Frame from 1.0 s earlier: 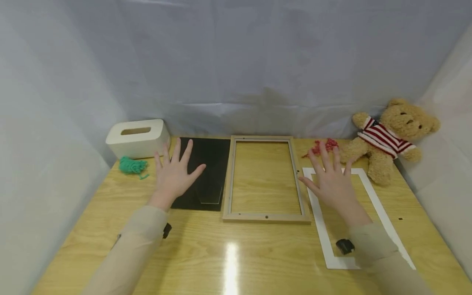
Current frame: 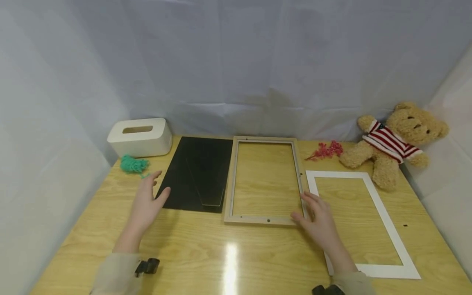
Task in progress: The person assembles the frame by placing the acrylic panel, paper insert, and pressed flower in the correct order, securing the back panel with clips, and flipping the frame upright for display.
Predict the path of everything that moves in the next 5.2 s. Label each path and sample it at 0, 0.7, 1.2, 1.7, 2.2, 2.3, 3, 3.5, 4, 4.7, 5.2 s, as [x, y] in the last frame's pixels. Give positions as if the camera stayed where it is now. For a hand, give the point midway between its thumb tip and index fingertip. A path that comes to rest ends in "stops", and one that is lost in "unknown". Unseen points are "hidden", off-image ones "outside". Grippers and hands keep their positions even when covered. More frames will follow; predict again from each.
clear acrylic panel: hidden [102, 237] [102, 237] [102, 237] [100, 242] [99, 242] [104, 227] [116, 214] [128, 193] [164, 162] [192, 157]
left hand: [161, 177] [128, 181] [95, 188] [89, 197] [84, 200] [84, 199] [77, 197] [85, 192] [87, 177] [113, 151] [153, 143]

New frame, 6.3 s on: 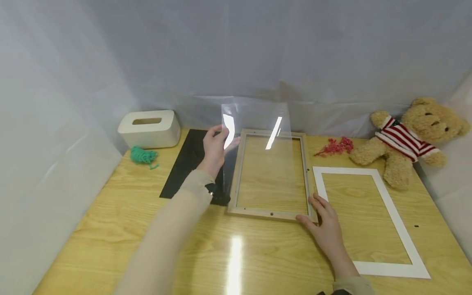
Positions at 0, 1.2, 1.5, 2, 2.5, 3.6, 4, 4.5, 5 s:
clear acrylic panel: [257, 152] [271, 171] stops
left hand: [221, 129] [239, 140] [240, 142] [238, 142] [237, 140] [238, 141] [240, 143] [240, 145] [240, 149]

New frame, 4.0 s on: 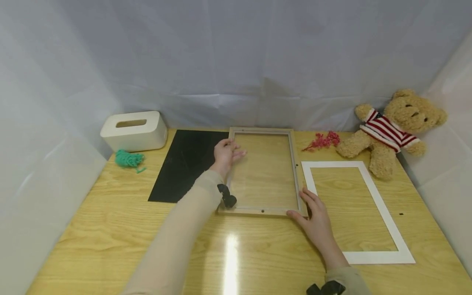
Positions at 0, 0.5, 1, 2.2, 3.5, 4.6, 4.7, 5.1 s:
left hand: [229, 141] [229, 144] [229, 148] [224, 166] [220, 196] [223, 199] [224, 202] [222, 207]
right hand: [287, 200] [286, 200] [286, 200] [286, 200] [286, 200] [283, 209] stops

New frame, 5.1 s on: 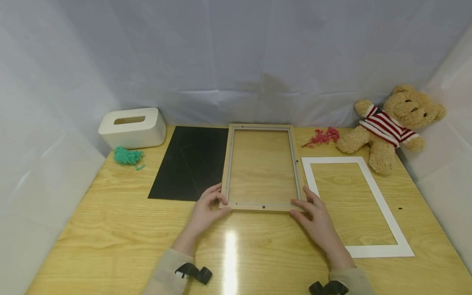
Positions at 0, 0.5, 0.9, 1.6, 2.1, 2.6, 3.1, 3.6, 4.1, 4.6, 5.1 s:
white paper mat insert: [350, 202] [350, 202] [350, 202] [350, 202] [350, 202] [346, 203] [344, 205] [350, 202] [349, 189] [303, 167] [269, 158]
left hand: [222, 204] [222, 198] stops
right hand: [284, 205] [284, 205] [284, 205] [312, 197] [362, 203] [376, 214] [376, 215] [386, 211] [386, 203] [335, 173] [297, 161]

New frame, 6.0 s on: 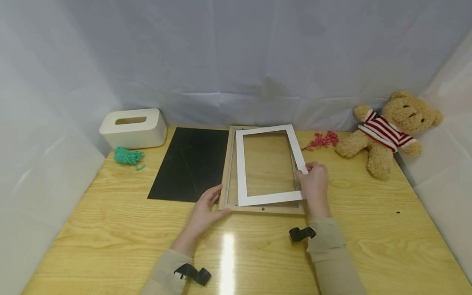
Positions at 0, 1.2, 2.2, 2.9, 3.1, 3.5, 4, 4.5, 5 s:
right hand: [293, 168] [288, 168] [284, 176] [288, 169] [296, 160] [305, 148] [300, 143] [300, 148] [306, 153]

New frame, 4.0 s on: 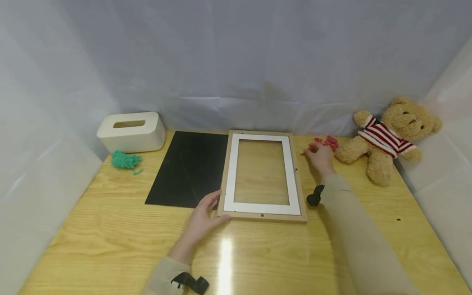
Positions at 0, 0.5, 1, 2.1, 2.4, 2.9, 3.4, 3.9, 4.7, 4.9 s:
pink pressed flower sprig: [323, 144] [322, 143] [317, 144] [311, 151] [310, 153] [309, 149] [274, 164] [266, 163] stops
right hand: [299, 148] [299, 153] [305, 158] [306, 164] [308, 165] [306, 163] [273, 177] [260, 178] [266, 181] [276, 183]

